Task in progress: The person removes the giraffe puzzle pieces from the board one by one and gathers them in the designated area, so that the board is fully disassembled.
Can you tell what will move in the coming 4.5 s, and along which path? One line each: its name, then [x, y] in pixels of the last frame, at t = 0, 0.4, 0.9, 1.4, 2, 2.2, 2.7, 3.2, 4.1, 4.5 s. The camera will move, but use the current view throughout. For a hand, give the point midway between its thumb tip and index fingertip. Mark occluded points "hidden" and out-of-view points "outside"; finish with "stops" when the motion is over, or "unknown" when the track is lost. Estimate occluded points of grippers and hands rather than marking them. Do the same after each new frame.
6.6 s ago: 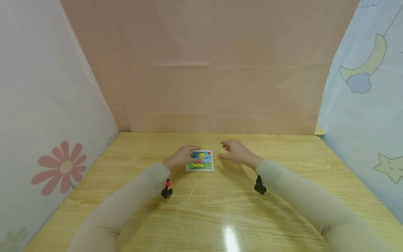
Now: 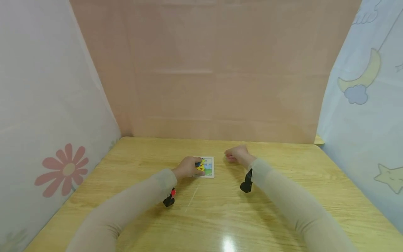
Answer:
light blue puzzle piece with yellow tab: [208, 167] [208, 167] [208, 167] [208, 166] [208, 165] [208, 164] [213, 157] [221, 152] [236, 151] [242, 154]
right hand: [230, 153] [220, 160] [214, 165] [212, 167] [213, 164] [214, 163] [220, 156] [228, 151] [243, 151] [249, 152]

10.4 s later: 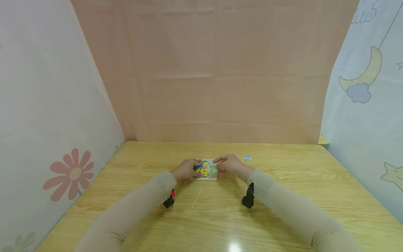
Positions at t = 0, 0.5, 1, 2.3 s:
green puzzle piece: [213, 169] [220, 163] [225, 162] [248, 156]
right hand: [218, 166] [224, 162] [230, 160] [254, 154]

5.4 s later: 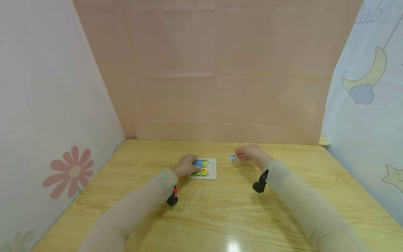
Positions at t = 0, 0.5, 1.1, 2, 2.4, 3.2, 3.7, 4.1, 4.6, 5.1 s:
right hand: [239, 152] [226, 155] [213, 162] stops

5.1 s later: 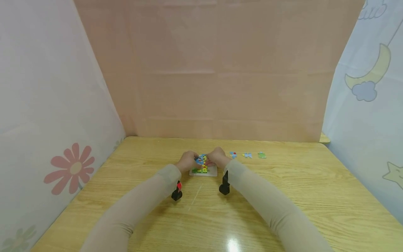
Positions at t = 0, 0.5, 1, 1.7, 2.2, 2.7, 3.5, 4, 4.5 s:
blue and yellow giraffe head puzzle piece: [203, 157] [204, 155] [219, 152] [232, 162] [233, 164] [233, 165] [232, 166] [232, 166] hidden
right hand: [211, 158] [211, 157] [227, 154] [239, 163] [241, 166] [241, 167] [235, 161] [224, 158] [213, 158]

